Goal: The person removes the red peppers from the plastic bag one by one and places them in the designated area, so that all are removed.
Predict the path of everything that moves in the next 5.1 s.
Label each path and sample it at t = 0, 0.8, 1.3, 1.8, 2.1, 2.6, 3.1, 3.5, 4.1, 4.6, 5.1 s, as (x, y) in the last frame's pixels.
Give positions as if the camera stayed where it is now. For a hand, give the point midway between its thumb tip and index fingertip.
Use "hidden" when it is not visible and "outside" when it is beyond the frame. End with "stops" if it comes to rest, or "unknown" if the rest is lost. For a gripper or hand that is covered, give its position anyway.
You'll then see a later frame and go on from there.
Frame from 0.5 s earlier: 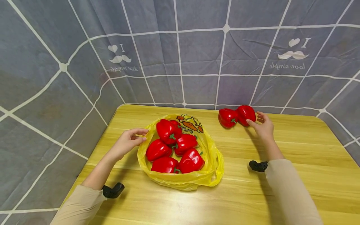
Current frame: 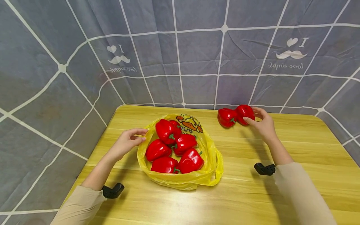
red bell pepper: (167, 131) (167, 131) (167, 131) (167, 131) (167, 131) (167, 131) (166, 131) (166, 131) (167, 131) (168, 129) (172, 126)
right hand: (247, 112) (221, 112) (200, 114) (181, 118) (173, 122) (163, 128) (162, 130) (162, 131) (162, 130) (165, 127) (170, 124)

